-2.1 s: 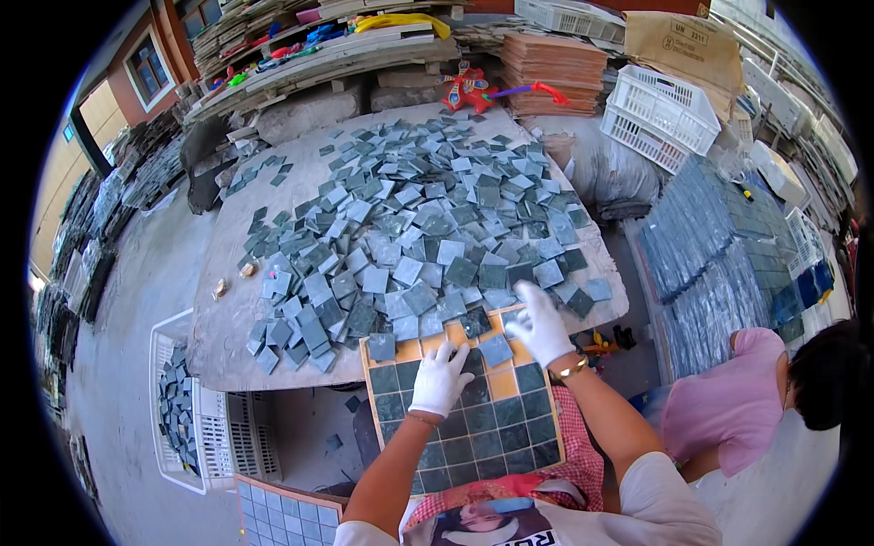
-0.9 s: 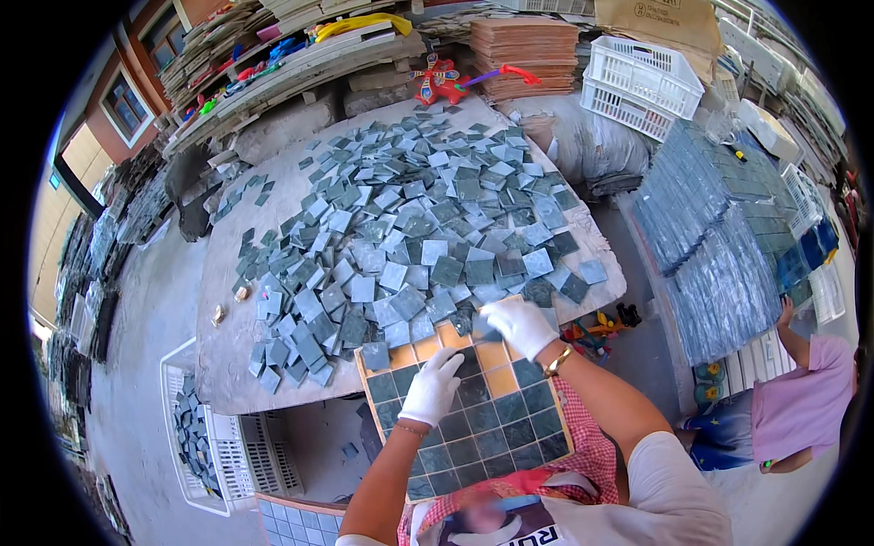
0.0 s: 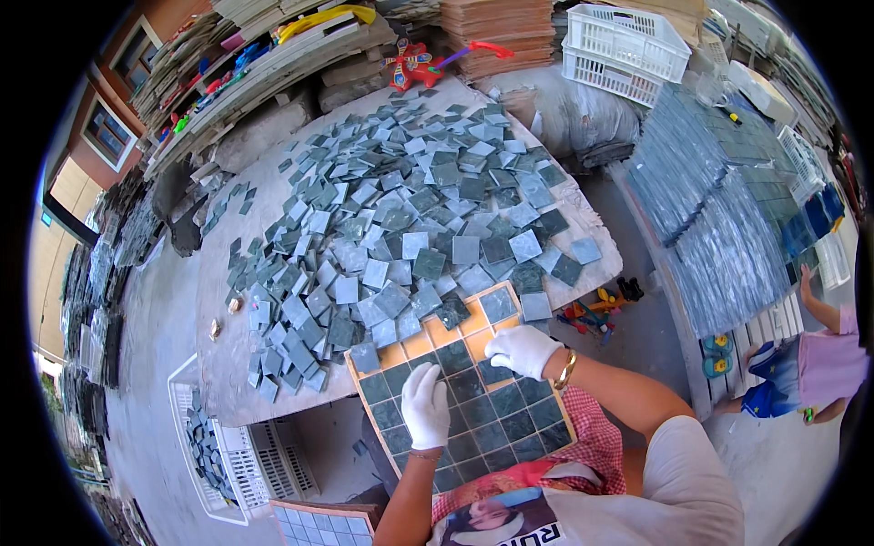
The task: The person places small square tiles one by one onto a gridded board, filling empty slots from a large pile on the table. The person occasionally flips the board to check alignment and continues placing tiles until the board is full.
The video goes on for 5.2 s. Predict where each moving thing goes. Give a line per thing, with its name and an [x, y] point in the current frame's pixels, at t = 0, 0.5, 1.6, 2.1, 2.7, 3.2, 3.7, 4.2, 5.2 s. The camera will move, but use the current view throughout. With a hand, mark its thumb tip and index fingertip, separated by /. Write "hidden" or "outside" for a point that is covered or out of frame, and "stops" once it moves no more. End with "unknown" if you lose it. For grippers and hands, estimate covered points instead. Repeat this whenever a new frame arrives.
dark green square tile: [494, 370] hidden [496, 372] [496, 372] [489, 390] hidden hidden hidden hidden
dark green square tile: hidden hidden hidden hidden hidden hidden hidden [366, 309] [533, 342]
left hand: [439, 384]/[435, 369] [501, 390]/[484, 355] [478, 417]/[470, 391] [477, 356]/[479, 330] [489, 401]/[474, 371] [215, 481]/[203, 473] [378, 458]/[378, 449] [330, 364]/[301, 343] [447, 391]/[425, 366]
right hand: [493, 360]/[494, 355] [468, 310]/[471, 307] [493, 343]/[482, 330] [515, 370]/[512, 357] [491, 388]/[492, 378] [466, 316]/[466, 304] [351, 337]/[365, 307] [364, 331]/[362, 296] [532, 361]/[523, 326]

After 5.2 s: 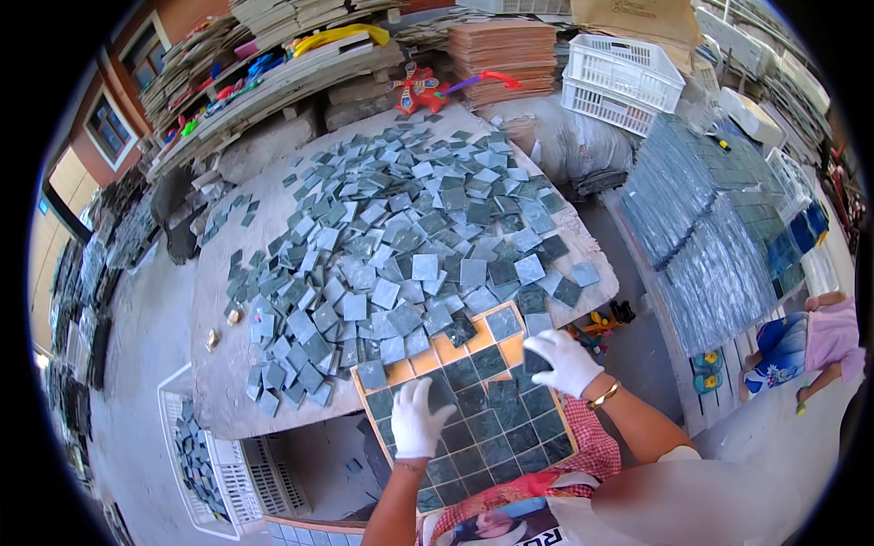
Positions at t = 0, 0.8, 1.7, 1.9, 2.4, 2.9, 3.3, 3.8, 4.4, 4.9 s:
dark mottled square tile: [460, 330] [460, 330] [460, 330] [460, 330] [460, 330] [460, 330] [460, 330] [474, 332] [420, 365] [433, 366]
dark green square tile: [537, 359] [501, 354] [516, 359] [512, 354] hidden hidden hidden hidden hidden hidden
dark green square tile: hidden hidden hidden hidden [518, 304] [518, 333] [469, 335] [527, 312] [487, 330] hidden
left hand: [453, 407]/[432, 382] [454, 373]/[435, 345] [464, 356]/[455, 316] [498, 370]/[497, 337] [521, 381]/[518, 338] [494, 453]/[481, 418] [470, 397]/[451, 372] [460, 351]/[458, 332] [438, 377]/[414, 351] [442, 379]/[417, 354]
right hand: [535, 377]/[527, 344] [507, 366]/[503, 340] [522, 366]/[518, 349] [520, 366]/[516, 358] [529, 308]/[528, 304] [521, 347]/[518, 316] [476, 352]/[470, 319] [526, 331]/[527, 298] [494, 341]/[483, 317] [456, 328]/[447, 306]

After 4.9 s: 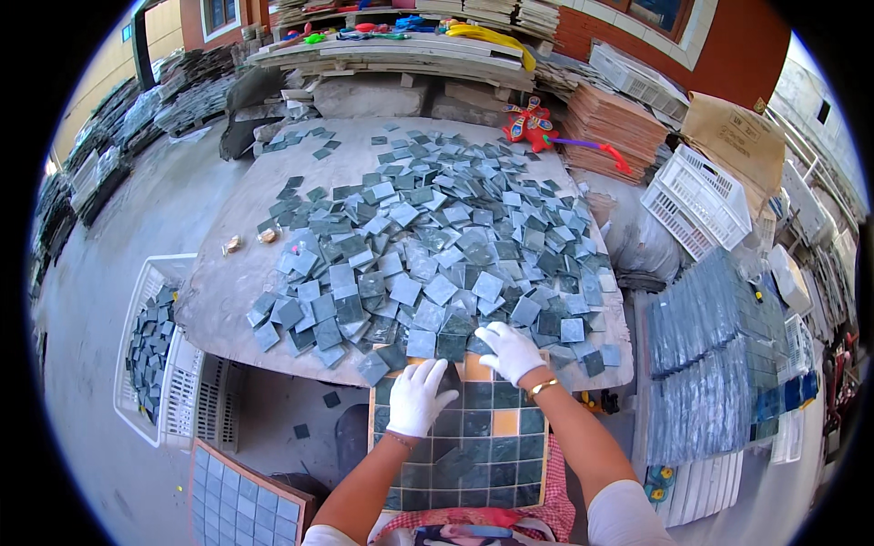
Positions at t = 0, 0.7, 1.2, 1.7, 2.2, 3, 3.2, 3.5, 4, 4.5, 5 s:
dark green square tile: [479, 344] [471, 365] stops
dark green square tile: hidden [452, 349] [447, 356] [448, 357] [451, 355] [445, 365] [444, 364] [447, 366] hidden hidden hidden
dark green square tile: hidden hidden [455, 335] [455, 335] [464, 332] [504, 418] [504, 418] [501, 423] [503, 422] hidden hidden
left hand: [451, 393]/[441, 361] [445, 365]/[446, 338] [441, 372]/[438, 343] [442, 372]/[440, 343] [443, 371]/[442, 342] [437, 378]/[442, 350] [436, 379]/[443, 350] [430, 390]/[431, 361] [461, 406]/[462, 372] [470, 388]/[458, 347] [442, 456]/[428, 418]
right hand: [483, 353]/[483, 330] [479, 365]/[479, 352] [477, 354]/[486, 351] [482, 375]/[488, 355] [466, 333]/[471, 318] [511, 417]/[506, 408] [508, 415]/[503, 407] [503, 424]/[499, 414] [501, 439]/[502, 431] [466, 405]/[493, 362] [444, 375]/[449, 353]

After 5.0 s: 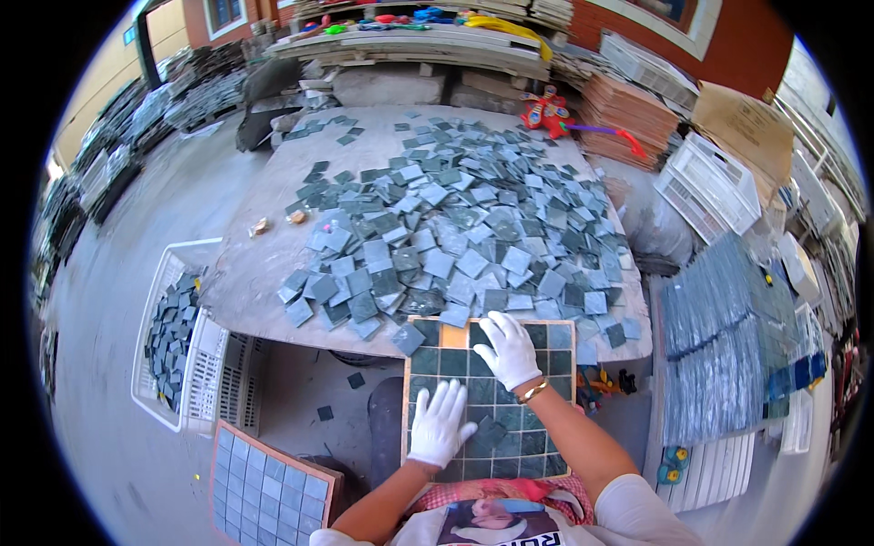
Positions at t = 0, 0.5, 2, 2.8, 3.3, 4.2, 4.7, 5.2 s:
orange gridded tile mold: [492, 403] [492, 403] [492, 403] [489, 401] [494, 399] [492, 400] [490, 402] [465, 415]
dark green square tile: [494, 300] [476, 300] [457, 333] [457, 333] [457, 333] [457, 333] [457, 333] hidden
left hand: [475, 426]/[463, 388] [471, 445]/[463, 411] [462, 427]/[466, 388] [432, 371]/[417, 336] [434, 373]/[418, 338] [428, 427]/[422, 393] [371, 499]/[356, 480] outside
right hand: [479, 345]/[484, 322] [487, 291]/[481, 287] [535, 328]/[557, 288] [550, 340]/[553, 324] [558, 357]/[565, 334] [448, 482]/[433, 444] [483, 472]/[482, 430] [419, 393]/[409, 358]

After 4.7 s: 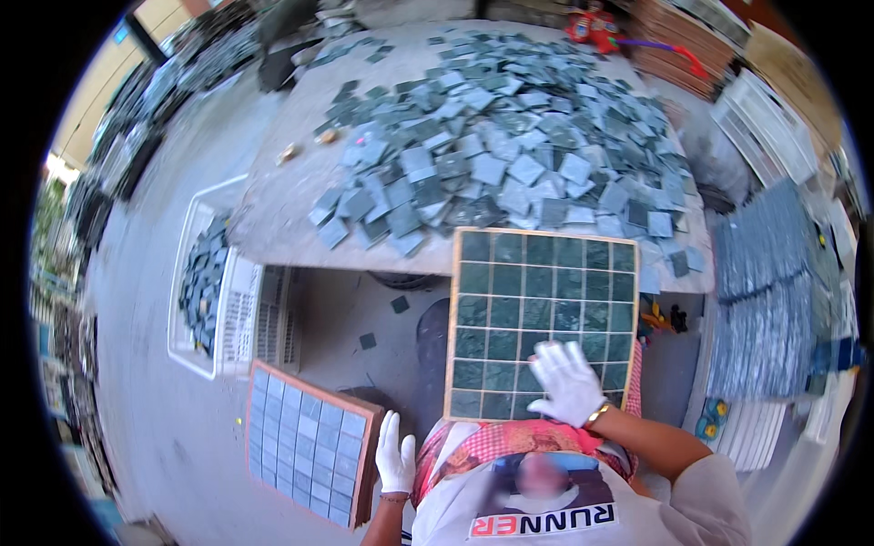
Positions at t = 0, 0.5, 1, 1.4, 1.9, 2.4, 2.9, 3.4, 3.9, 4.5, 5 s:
orange gridded tile mold: [542, 328] [516, 342] [558, 313] [565, 312] [541, 330] [556, 360] [545, 342] [540, 332] [536, 326] [552, 346] [537, 333]
brown backing board: hidden hidden [463, 545] [463, 544] outside [246, 395] [542, 344] [533, 321] [534, 319] [553, 360] hidden
left hand: [410, 436]/[394, 414] [294, 524]/[285, 520] outside outside outside [307, 491]/[302, 460] [430, 375]/[418, 375] [451, 342]/[427, 349] [461, 314]/[457, 305] [429, 323]/[445, 304] [425, 315]/[442, 297]
right hand: [530, 408]/[531, 359] [465, 316]/[454, 276] [581, 262]/[573, 233] [586, 258]/[578, 230] [567, 269]/[562, 240] [371, 380]/[355, 326] [627, 392]/[619, 355] [612, 332]/[626, 339] [592, 324]/[597, 313] [657, 316]/[649, 300] [628, 314]/[621, 298]

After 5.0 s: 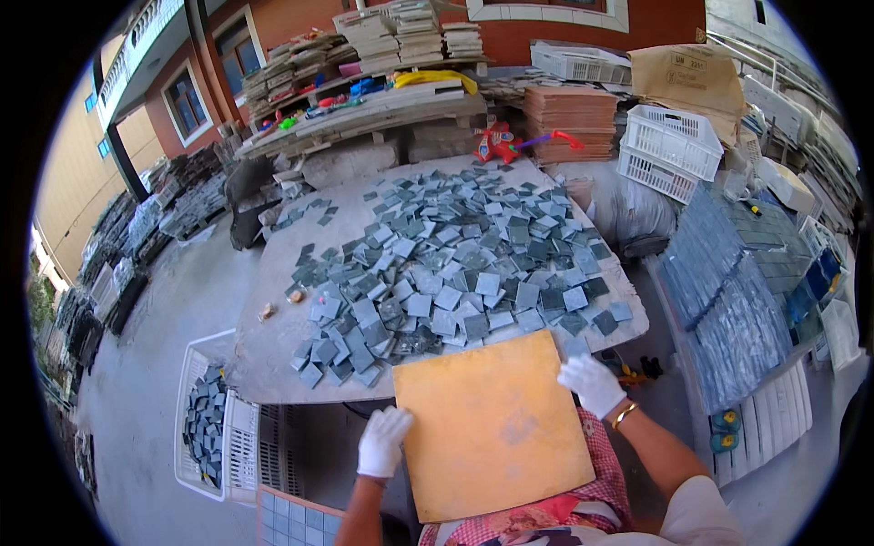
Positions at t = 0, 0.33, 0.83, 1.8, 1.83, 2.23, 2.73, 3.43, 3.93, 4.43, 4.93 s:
orange gridded tile mold: [492, 425] [492, 429] [492, 430] [495, 429] [496, 428] [451, 279] [434, 268] [441, 273] stops
brown backing board: hidden hidden hidden hidden hidden [487, 426] [487, 426] [489, 426] [490, 421] [490, 424] [377, 496]
left hand: [394, 431]/[404, 414] [438, 396]/[419, 368] [429, 379]/[414, 358] [393, 470]/[391, 443] [379, 466]/[383, 441] [376, 337]/[363, 320] [377, 290]/[369, 285] [493, 509]/[481, 471] [550, 463]/[540, 429] [418, 470]/[415, 466] outside
right hand: [569, 383]/[557, 373] [522, 372]/[526, 339] [524, 370]/[531, 339] [591, 385]/[578, 371] [597, 373]/[581, 367] [534, 285]/[541, 264] [494, 279]/[512, 256] [574, 450]/[574, 427] [581, 432]/[587, 412] [583, 432]/[584, 442] [463, 458]/[474, 457]

